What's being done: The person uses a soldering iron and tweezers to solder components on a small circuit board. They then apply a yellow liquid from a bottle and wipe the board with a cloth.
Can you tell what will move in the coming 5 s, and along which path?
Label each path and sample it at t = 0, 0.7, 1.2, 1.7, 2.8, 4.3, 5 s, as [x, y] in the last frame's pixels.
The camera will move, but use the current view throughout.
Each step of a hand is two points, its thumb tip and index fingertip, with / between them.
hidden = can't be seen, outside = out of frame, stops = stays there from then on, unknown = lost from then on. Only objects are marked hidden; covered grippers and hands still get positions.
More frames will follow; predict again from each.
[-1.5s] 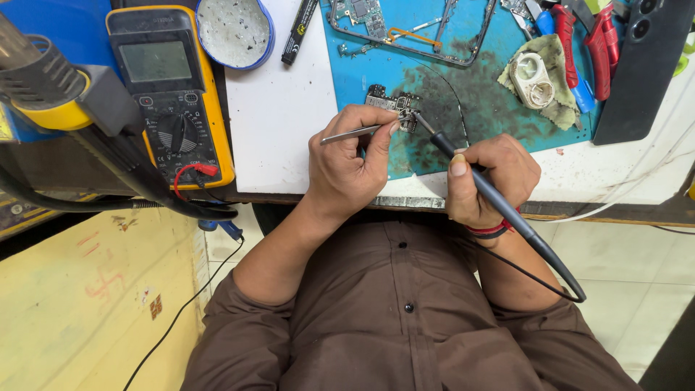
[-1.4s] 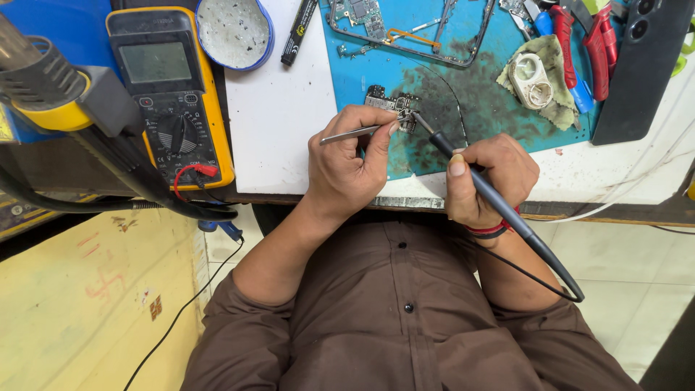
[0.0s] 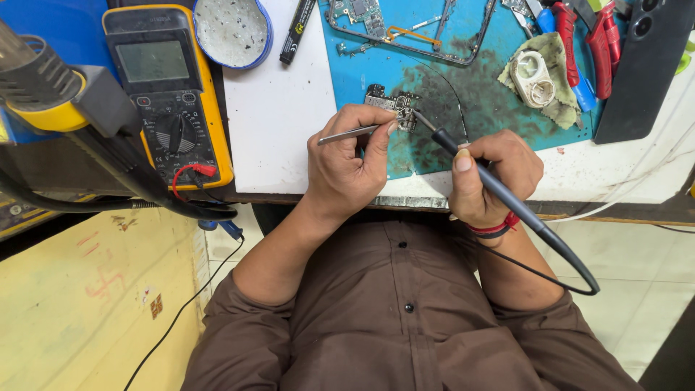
soldering iron: [497, 190] [441, 163] [492, 179] [493, 202] [491, 200] [492, 201] [484, 205]
right hand: [461, 150]/[471, 154] [423, 132]/[423, 114] [460, 143]/[479, 126] [453, 156]/[462, 159] [450, 154]/[460, 158] [452, 154]/[462, 157] [445, 157]/[456, 162]

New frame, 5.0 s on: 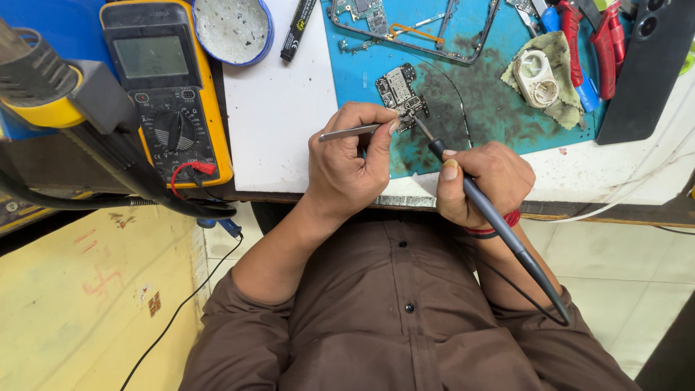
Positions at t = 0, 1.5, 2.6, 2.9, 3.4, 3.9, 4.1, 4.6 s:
soldering iron: [484, 205] [478, 209] [480, 211] [453, 160] [473, 168] [497, 208] [496, 208] [491, 205]
right hand: [446, 156]/[457, 161] [435, 160]/[452, 164] [441, 162]/[456, 163] [438, 125]/[444, 107] [448, 141]/[485, 113] [448, 168]/[463, 162] [446, 164]/[460, 160] [445, 159]/[458, 157]

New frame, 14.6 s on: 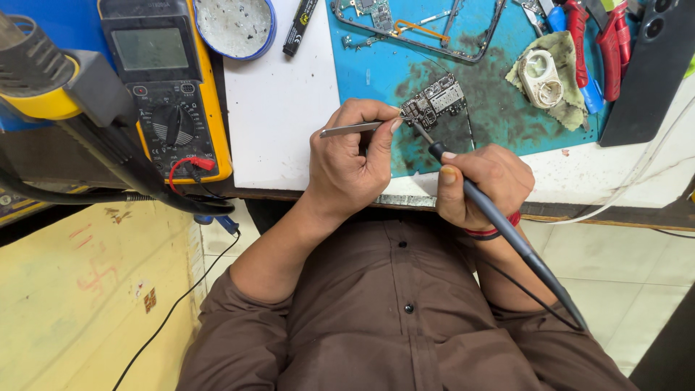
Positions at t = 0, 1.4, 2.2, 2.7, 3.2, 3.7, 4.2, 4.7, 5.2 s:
soldering iron: [488, 209] [483, 208] [445, 142] [506, 182] [489, 205] [491, 203] [489, 205] [484, 205] [483, 203]
metal tweezers: [362, 127] [361, 126] [360, 115] [355, 115] [358, 123] stops
small black circuit board: [432, 101] [432, 101] [420, 90] [411, 94] stops
right hand: [442, 159]/[455, 158] [441, 159]/[452, 157] [436, 111]/[441, 80] [468, 142]/[482, 123] [446, 158]/[454, 158] stops

